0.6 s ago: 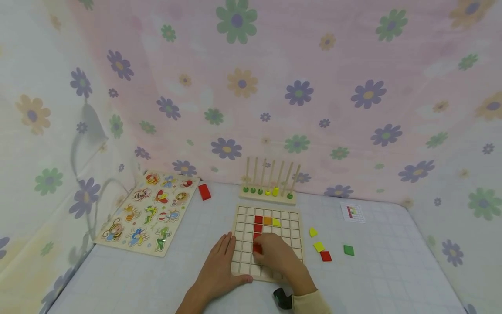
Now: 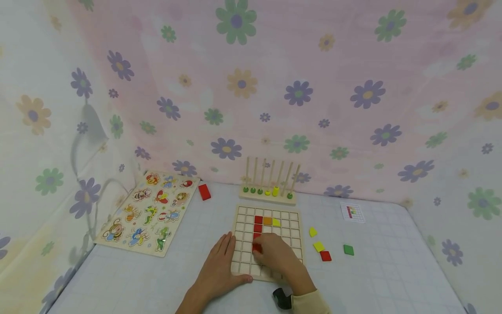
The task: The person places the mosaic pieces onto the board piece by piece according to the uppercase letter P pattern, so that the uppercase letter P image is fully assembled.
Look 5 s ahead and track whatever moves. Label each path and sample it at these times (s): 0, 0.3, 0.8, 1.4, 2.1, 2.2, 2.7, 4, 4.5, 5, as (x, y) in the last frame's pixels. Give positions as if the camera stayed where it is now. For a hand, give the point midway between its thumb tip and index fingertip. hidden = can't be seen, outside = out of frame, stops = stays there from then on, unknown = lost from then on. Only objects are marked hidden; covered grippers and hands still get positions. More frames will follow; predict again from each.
red square tile: (325, 256) (325, 256) (325, 256) (325, 256) (325, 256) (325, 256) (326, 257) (324, 245) (309, 240) (290, 241)
right hand: (257, 250) (257, 250) (256, 250) (283, 241) (334, 252) (336, 254) (332, 259) (329, 250) (315, 246) (297, 247)

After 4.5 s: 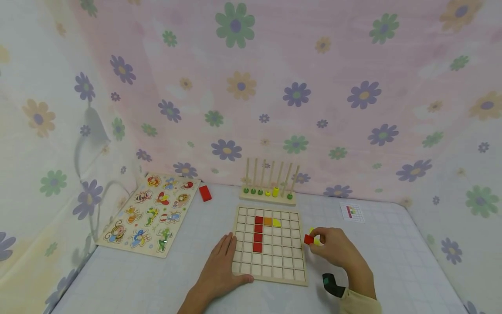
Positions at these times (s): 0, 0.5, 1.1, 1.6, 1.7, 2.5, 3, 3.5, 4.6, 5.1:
red square tile: (309, 239) (290, 241) (263, 251) (257, 257) stops
green square tile: (348, 249) (348, 249) (348, 249) (348, 249) (348, 249) (348, 249) (348, 249) hidden (347, 242) (323, 232)
right hand: (315, 245) (297, 246) (268, 256) (263, 263) (264, 263) (261, 260) (275, 248) (342, 239) (350, 245) (326, 236)

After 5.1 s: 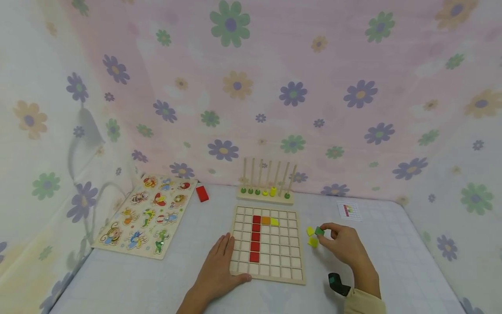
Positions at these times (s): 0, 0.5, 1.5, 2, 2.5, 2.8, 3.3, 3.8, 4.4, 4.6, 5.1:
green square tile: (320, 231) (306, 231) (284, 231) (276, 233) (268, 236) stops
right hand: (324, 235) (309, 234) (287, 235) (279, 238) (272, 238) (270, 240) (268, 240) (292, 228) (317, 232) stops

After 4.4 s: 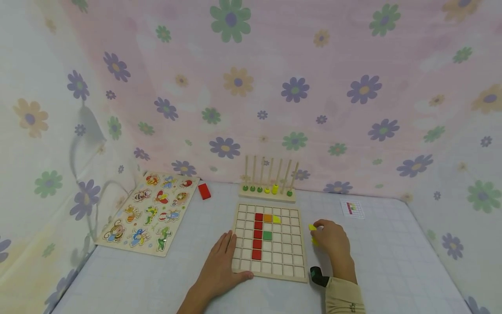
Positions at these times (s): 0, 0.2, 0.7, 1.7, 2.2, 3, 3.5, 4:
yellow quarter-circle tile: (313, 229) (314, 228) (315, 228) (307, 226) (303, 227) (289, 229) (281, 232) (278, 235)
right hand: (320, 231) (321, 229) (320, 231) (308, 228) (303, 229) (291, 232) (282, 236) (279, 238)

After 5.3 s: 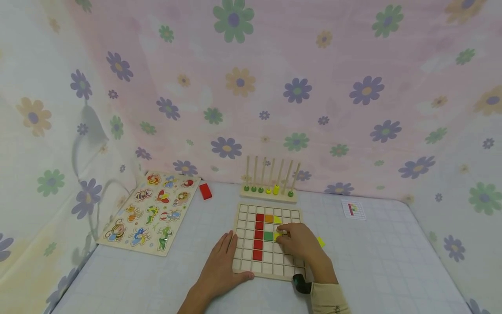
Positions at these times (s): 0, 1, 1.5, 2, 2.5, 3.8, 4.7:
yellow square tile: (320, 242) (320, 242) (319, 241) (319, 238) (317, 232) (294, 227) hidden
right hand: (281, 236) (325, 244) (323, 244) (324, 242) (323, 235) (298, 231) unknown

